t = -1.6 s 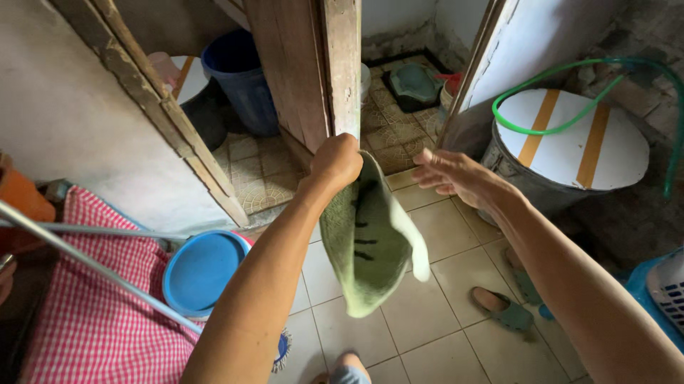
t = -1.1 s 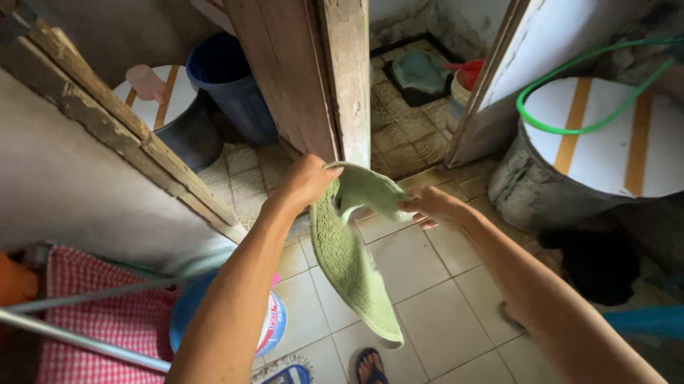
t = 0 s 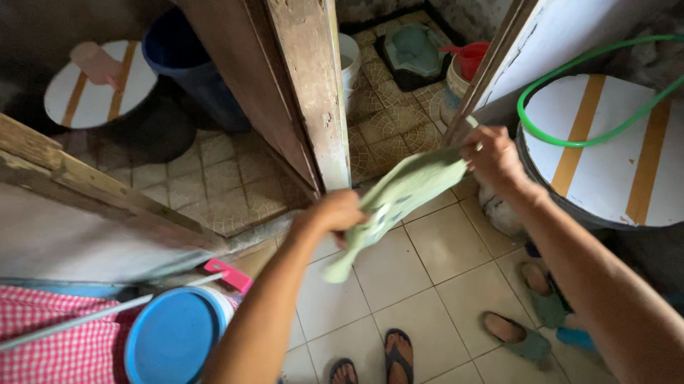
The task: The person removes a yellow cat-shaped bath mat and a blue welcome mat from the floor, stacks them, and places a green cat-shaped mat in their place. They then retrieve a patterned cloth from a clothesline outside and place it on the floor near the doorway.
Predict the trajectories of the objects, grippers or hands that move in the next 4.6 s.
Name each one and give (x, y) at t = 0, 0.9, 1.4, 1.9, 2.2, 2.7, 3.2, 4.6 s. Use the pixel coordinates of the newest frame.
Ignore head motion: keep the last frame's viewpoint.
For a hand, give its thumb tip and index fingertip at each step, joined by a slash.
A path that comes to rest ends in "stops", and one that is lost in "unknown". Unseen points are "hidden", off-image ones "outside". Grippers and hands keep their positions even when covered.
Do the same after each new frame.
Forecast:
green cat-shaped mat: (401, 194) (347, 256) (347, 256) (347, 256) (347, 256) (347, 256) (347, 256) hidden
left hand: (368, 219)/(359, 223) (301, 211)/(284, 205) (321, 134)/(302, 137) (314, 109)/(290, 113) (312, 87)/(290, 93) (311, 35)/(284, 47) (322, 48)/(299, 55) unknown
right hand: (461, 149)/(462, 149) (371, 192)/(360, 176) (400, 150)/(400, 126) (421, 162)/(423, 141) (417, 148)/(420, 133) (424, 128)/(429, 110) (413, 138)/(418, 125) unknown

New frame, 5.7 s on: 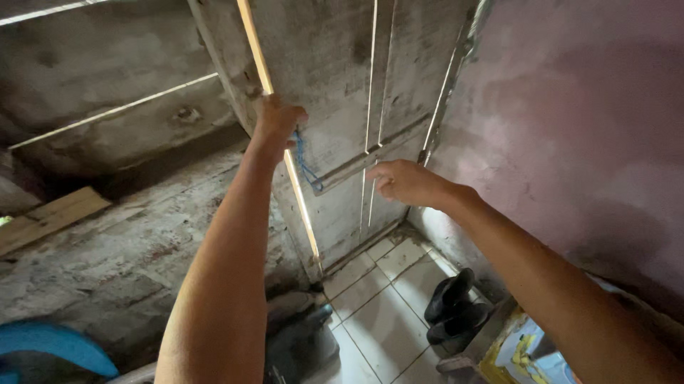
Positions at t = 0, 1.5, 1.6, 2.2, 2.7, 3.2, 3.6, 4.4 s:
gray wooden plank door: (358, 117) (358, 117) (358, 117) (358, 117) (357, 116) (414, 102) (434, 120) (434, 120)
blue cord loop: (306, 162) (306, 162) (306, 162) (334, 177) (333, 159) (372, 219) (505, 190) (505, 190)
small wooden door latch: hidden (301, 107) (283, 113) (292, 118) stops
left hand: (304, 115)/(287, 101) (306, 121)/(280, 108) (296, 135)/(275, 129) (316, 166)/(307, 151) (307, 142)/(307, 146) (383, 208)/(371, 215) (367, 145)/(354, 145) (335, 132)/(324, 139)
right hand: (382, 191)/(370, 179) (372, 196)/(358, 187) (374, 196)/(359, 187) (373, 206)/(360, 198) (373, 209)/(361, 200) (355, 243)/(352, 242) (394, 232)/(384, 221) (408, 198)/(406, 193)

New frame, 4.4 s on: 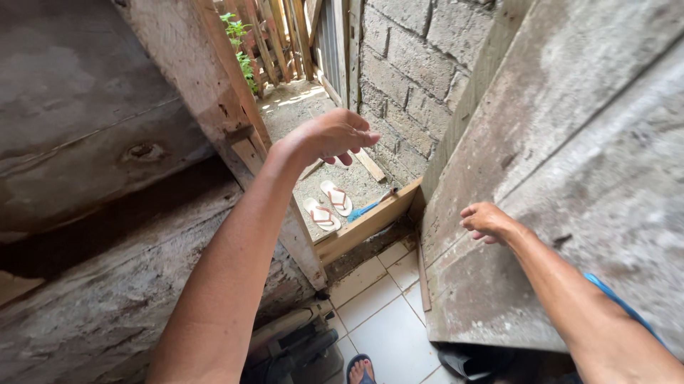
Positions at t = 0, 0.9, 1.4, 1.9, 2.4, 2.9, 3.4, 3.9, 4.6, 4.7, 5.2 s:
camouflage patterned cloth: hidden hidden hidden hidden hidden hidden hidden hidden (265, 99) (293, 98) (341, 84)
small wooden door latch: (249, 156) (249, 156) (231, 184) (230, 142) stops
left hand: (380, 137)/(369, 141) outside outside outside outside (152, 40)/outside (59, 73)/(10, 40) (59, 76)/(48, 74) (143, 32)/(115, 11) (162, 44)/(132, 22) (284, 34)/(261, 5)
right hand: (464, 224)/(464, 217) (183, 121)/(185, 86) (235, 203)/(236, 120) (214, 108)/(201, 40) outside (129, 8)/outside (109, 157)/(91, 159) (118, 228)/(119, 238) (249, 75)/(249, 79) (259, 65)/(256, 70) (322, 38)/(316, 44)

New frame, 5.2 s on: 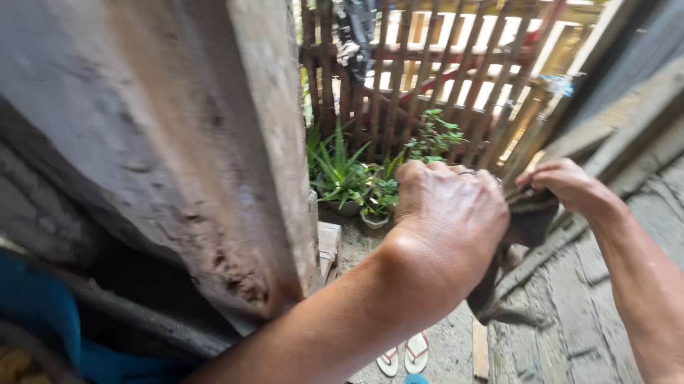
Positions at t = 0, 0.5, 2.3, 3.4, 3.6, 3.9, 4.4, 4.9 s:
camouflage patterned cloth: (518, 240) outside outside outside outside outside outside outside
left hand: (463, 240)/(463, 187) (605, 288)/(606, 293) outside unknown
right hand: (536, 180)/(522, 181) outside outside outside outside outside outside outside

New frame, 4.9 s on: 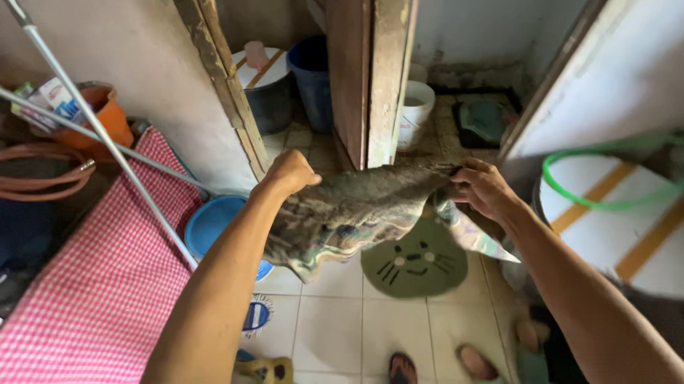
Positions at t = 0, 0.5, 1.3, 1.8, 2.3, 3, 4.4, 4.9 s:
camouflage patterned cloth: (358, 211) (361, 177) (324, 149) (326, 160) (329, 155) (319, 202) stops
left hand: (321, 184)/(307, 178) (310, 174)/(298, 170) (278, 152)/(282, 147) (286, 157)/(283, 159) (296, 159)/(290, 154) (292, 207)/(299, 205) (307, 158)/(300, 151) (305, 114)/(298, 105)
right hand: (457, 177)/(454, 170) (406, 122)/(409, 115) (367, 117)/(368, 106) (373, 124)/(368, 122) (367, 133)/(367, 125) (359, 192)/(356, 190) (346, 167)/(347, 165) (361, 133)/(361, 131)

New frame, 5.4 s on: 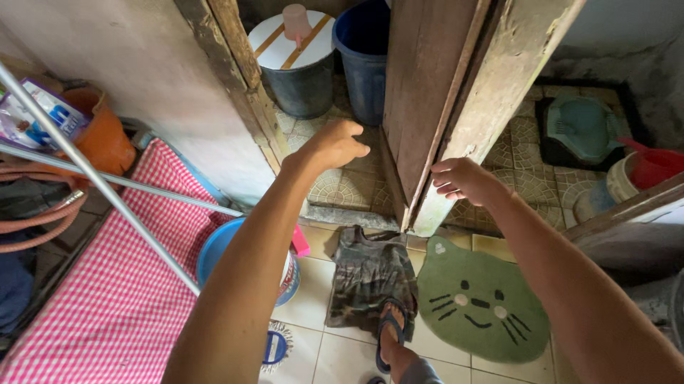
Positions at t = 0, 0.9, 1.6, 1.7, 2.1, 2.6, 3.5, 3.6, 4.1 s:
left hand: (367, 151)/(358, 129) (358, 68)/(347, 55) (295, 45)/(286, 26) (294, 44)/(285, 24) (287, 30)/(280, 9) (302, 32)/(295, 22) (466, 168)/(456, 144) (479, 191)/(463, 181) (533, 277)/(539, 268)
right hand: (436, 175)/(434, 169) (386, 101)/(382, 97) (364, 70)/(363, 69) (364, 70)/(363, 68) (372, 59)/(373, 59) (385, 72)/(386, 71) (514, 201)/(506, 192) (532, 224)/(521, 213) (611, 368)/(609, 319)

